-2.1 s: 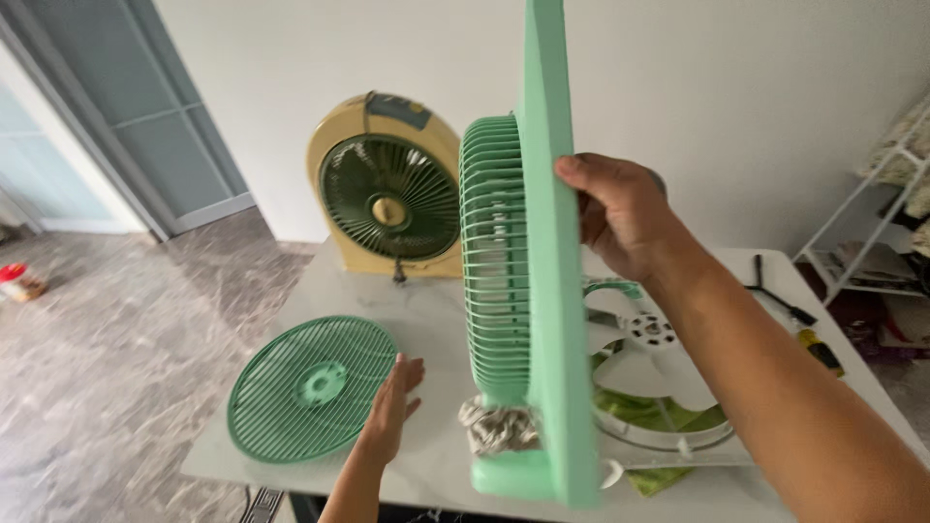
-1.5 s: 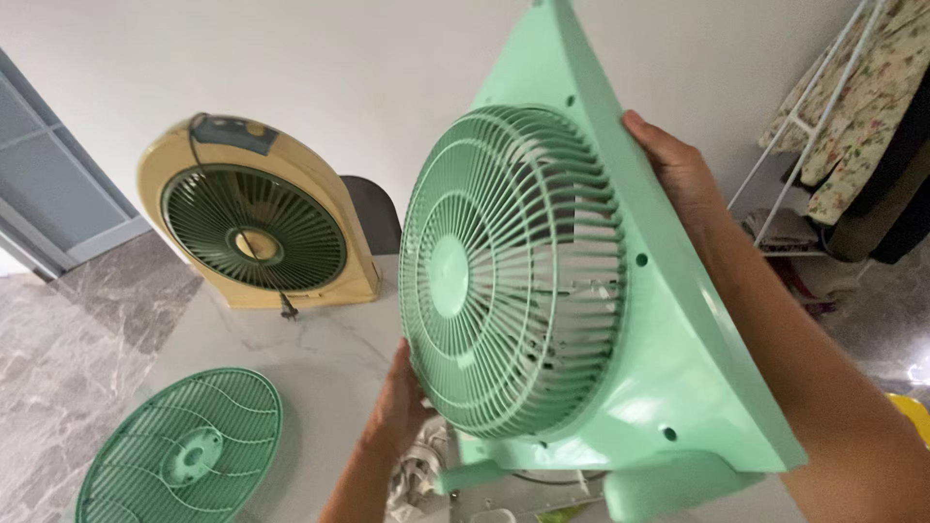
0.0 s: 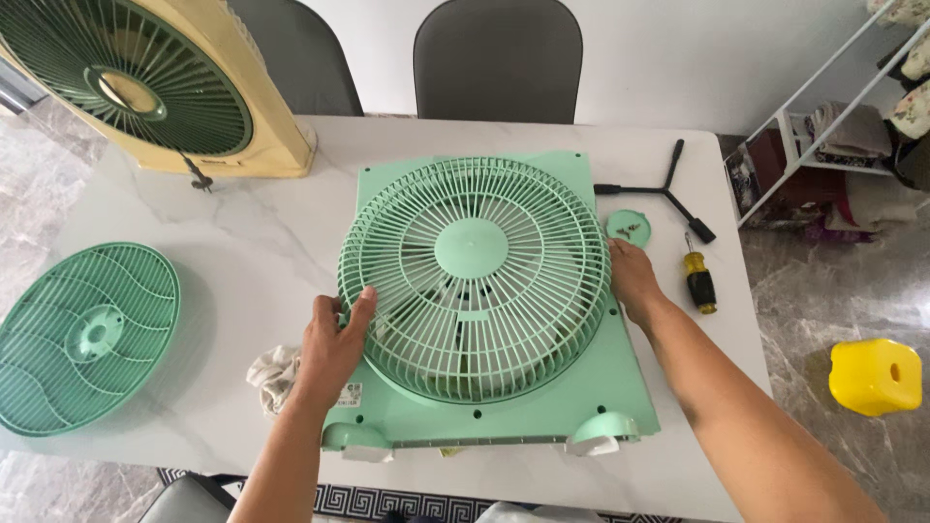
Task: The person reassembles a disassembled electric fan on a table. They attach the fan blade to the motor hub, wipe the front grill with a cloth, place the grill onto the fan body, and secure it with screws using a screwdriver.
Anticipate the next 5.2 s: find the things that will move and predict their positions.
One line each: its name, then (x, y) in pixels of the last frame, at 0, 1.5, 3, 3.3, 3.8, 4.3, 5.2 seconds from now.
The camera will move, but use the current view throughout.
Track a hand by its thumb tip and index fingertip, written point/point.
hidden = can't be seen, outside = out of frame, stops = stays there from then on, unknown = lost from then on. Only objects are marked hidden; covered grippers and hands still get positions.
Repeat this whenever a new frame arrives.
mint green fan housing with domed grill: (480, 298) (479, 302) (485, 304) (466, 324) stops
left hand: (369, 295)/(341, 309) (377, 296)/(347, 312) (347, 387)/(357, 384) (346, 388)/(361, 382) (349, 389)/(364, 381) (362, 391)/(381, 378) (357, 382)/(382, 378)
right hand: (604, 245)/(590, 247) (599, 250)/(582, 255) (468, 442)/(473, 435) (383, 448)/(392, 407) (387, 430)/(389, 407) (393, 433)/(396, 409) (393, 442)/(393, 416)

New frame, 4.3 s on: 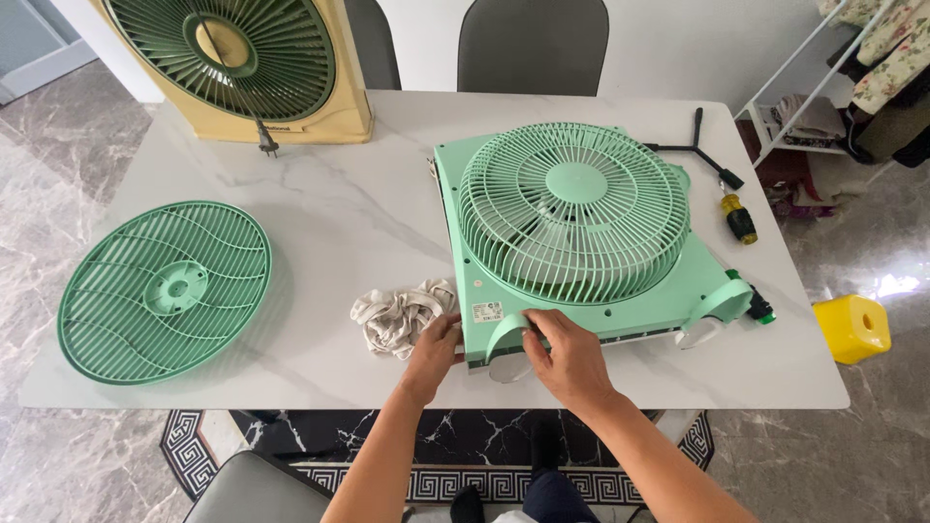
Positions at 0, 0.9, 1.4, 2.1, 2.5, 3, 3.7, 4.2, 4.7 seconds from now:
left hand: (457, 324)/(467, 317) (454, 315)/(467, 317) (471, 311)/(465, 309) (470, 309)/(466, 302) (499, 268)/(489, 248) (629, 322)/(641, 265) (610, 309)/(635, 266) (624, 325)/(594, 309) (601, 320)/(590, 324)
right hand: (524, 333)/(523, 314) (523, 342)/(520, 320) (527, 338)/(524, 317) (521, 345)/(521, 315) (755, 299)/(758, 292) (699, 300)/(682, 320) (693, 299)/(669, 318) stops

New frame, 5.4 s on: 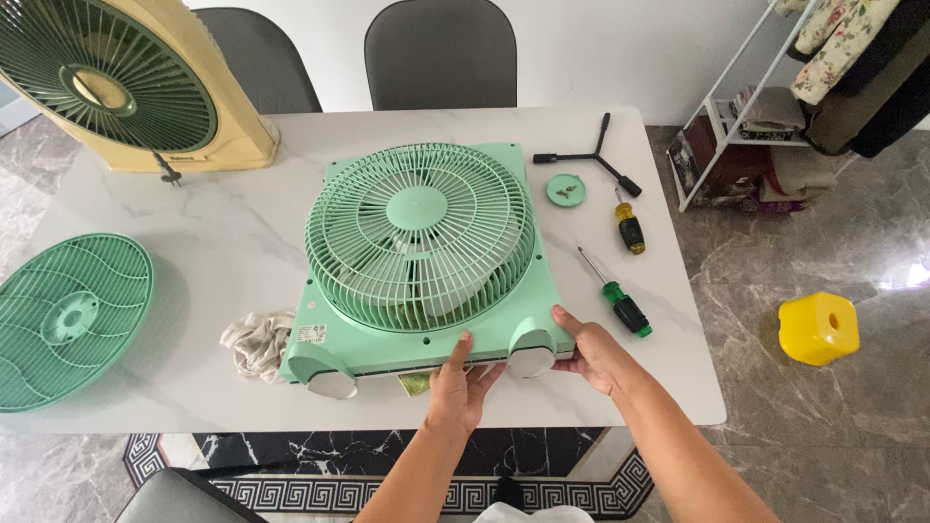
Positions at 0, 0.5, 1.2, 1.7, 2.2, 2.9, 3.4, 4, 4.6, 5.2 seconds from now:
left hand: (467, 337)/(472, 336) (466, 337)/(468, 337) (458, 328)/(475, 328) (461, 329)/(476, 326) (471, 331)/(470, 329) (463, 343)/(460, 341) (332, 407)/(339, 405) (322, 352)/(345, 358) (324, 361)/(345, 364) (329, 288)/(332, 279)
right hand: (556, 306)/(541, 327) (567, 313)/(567, 293) (538, 324)/(538, 308) (540, 331)/(533, 314) (564, 310)/(569, 320) (567, 310)/(562, 326) (466, 377)/(466, 380) (406, 350)/(422, 364) (404, 357)/(416, 361) (544, 298)/(540, 299)

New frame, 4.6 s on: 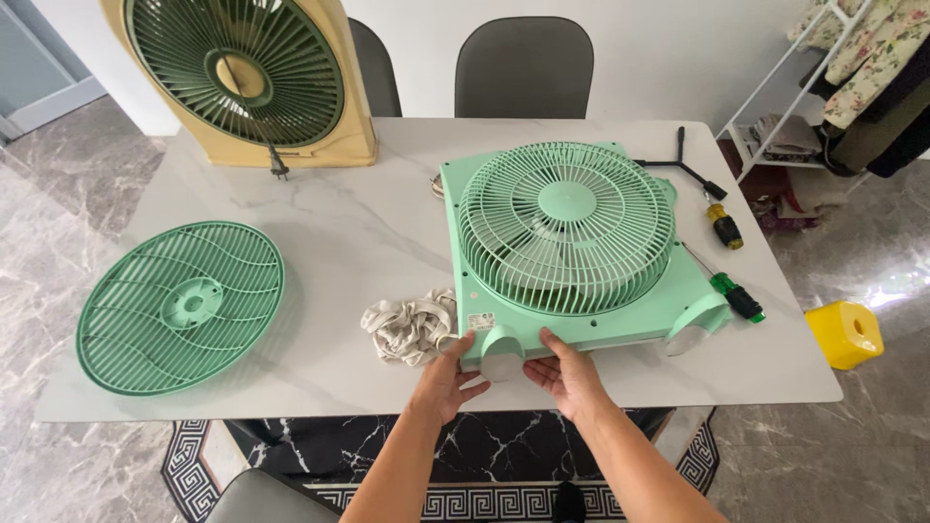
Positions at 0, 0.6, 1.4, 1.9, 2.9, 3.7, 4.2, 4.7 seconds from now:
fan body with white blades: (564, 247) (564, 247) (541, 252) (544, 249) (538, 252) (549, 252) (550, 254) (544, 264)
left hand: (470, 335)/(472, 343) (505, 257)/(497, 251) (610, 235)/(570, 207) (609, 231)/(565, 206) (631, 252)/(568, 203) (624, 260)/(573, 214) (619, 282)/(576, 220) (612, 286)/(590, 222)
right hand: (543, 332)/(541, 340) (703, 268)/(690, 271) (646, 211)/(633, 228) (654, 241)/(647, 255) (668, 200)/(651, 222) (688, 285)/(682, 303) (679, 332)/(679, 346) (678, 222)/(671, 236)

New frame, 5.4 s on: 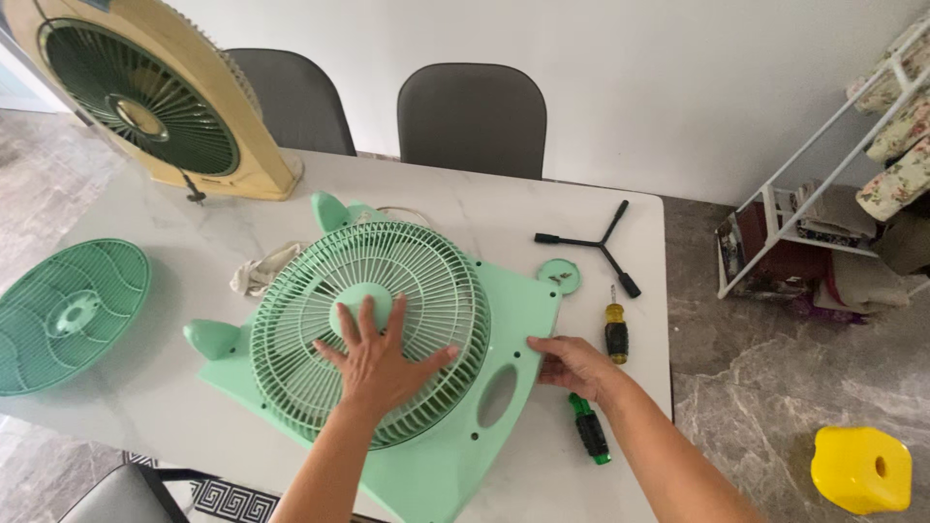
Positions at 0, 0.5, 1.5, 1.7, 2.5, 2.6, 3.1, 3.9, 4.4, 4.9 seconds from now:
mint green fan housing with domed grill: (378, 346) (375, 346) (392, 342) (394, 344) (389, 346) (388, 351) (371, 340) (366, 330) stops
green and black screwdriver: (586, 421) (586, 421) (586, 421) (586, 421) (586, 421) (586, 421) (577, 405) (628, 397) (586, 387) (581, 386)
left hand: (455, 356)/(399, 299) (456, 362)/(401, 302) (458, 362)/(407, 300) (458, 379)/(410, 306) (455, 383)/(405, 311) (456, 385)/(406, 311) (453, 372)/(403, 305) (533, 467)/(534, 416) stops
right hand: (531, 336)/(526, 346) (535, 327)/(532, 343) (552, 338)/(546, 345) (511, 298)/(507, 309) (493, 287)/(483, 302) (496, 288)/(486, 306) (573, 407)/(593, 384) (639, 410)/(665, 393) (588, 398)/(615, 382) (583, 402)/(603, 381)

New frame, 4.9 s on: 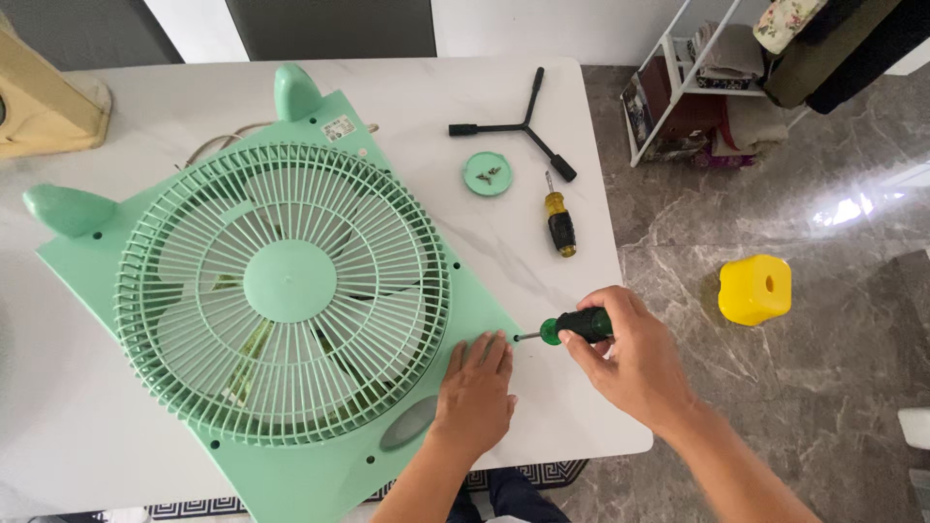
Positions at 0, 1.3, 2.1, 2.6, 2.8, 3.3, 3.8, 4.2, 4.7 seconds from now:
green and black screwdriver: (573, 328) (646, 415) (755, 464) (839, 466) (906, 492) (859, 464) (885, 475) (864, 454) (893, 471)
left hand: (513, 400)/(505, 347) (511, 390)/(506, 344) (546, 351)/(531, 320) (566, 352)/(547, 316) (565, 355)/(555, 314) (556, 361)/(549, 319) (556, 359)/(545, 316) (565, 361)/(548, 317) (563, 354)/(543, 308)
right hand: (565, 336)/(583, 309) (569, 355)/(570, 318) (530, 351)/(564, 316) (542, 334)/(565, 307) (563, 352)/(556, 316) (554, 348)/(551, 317) (555, 353)/(561, 311) (545, 343)/(570, 320) (546, 341)/(562, 311)

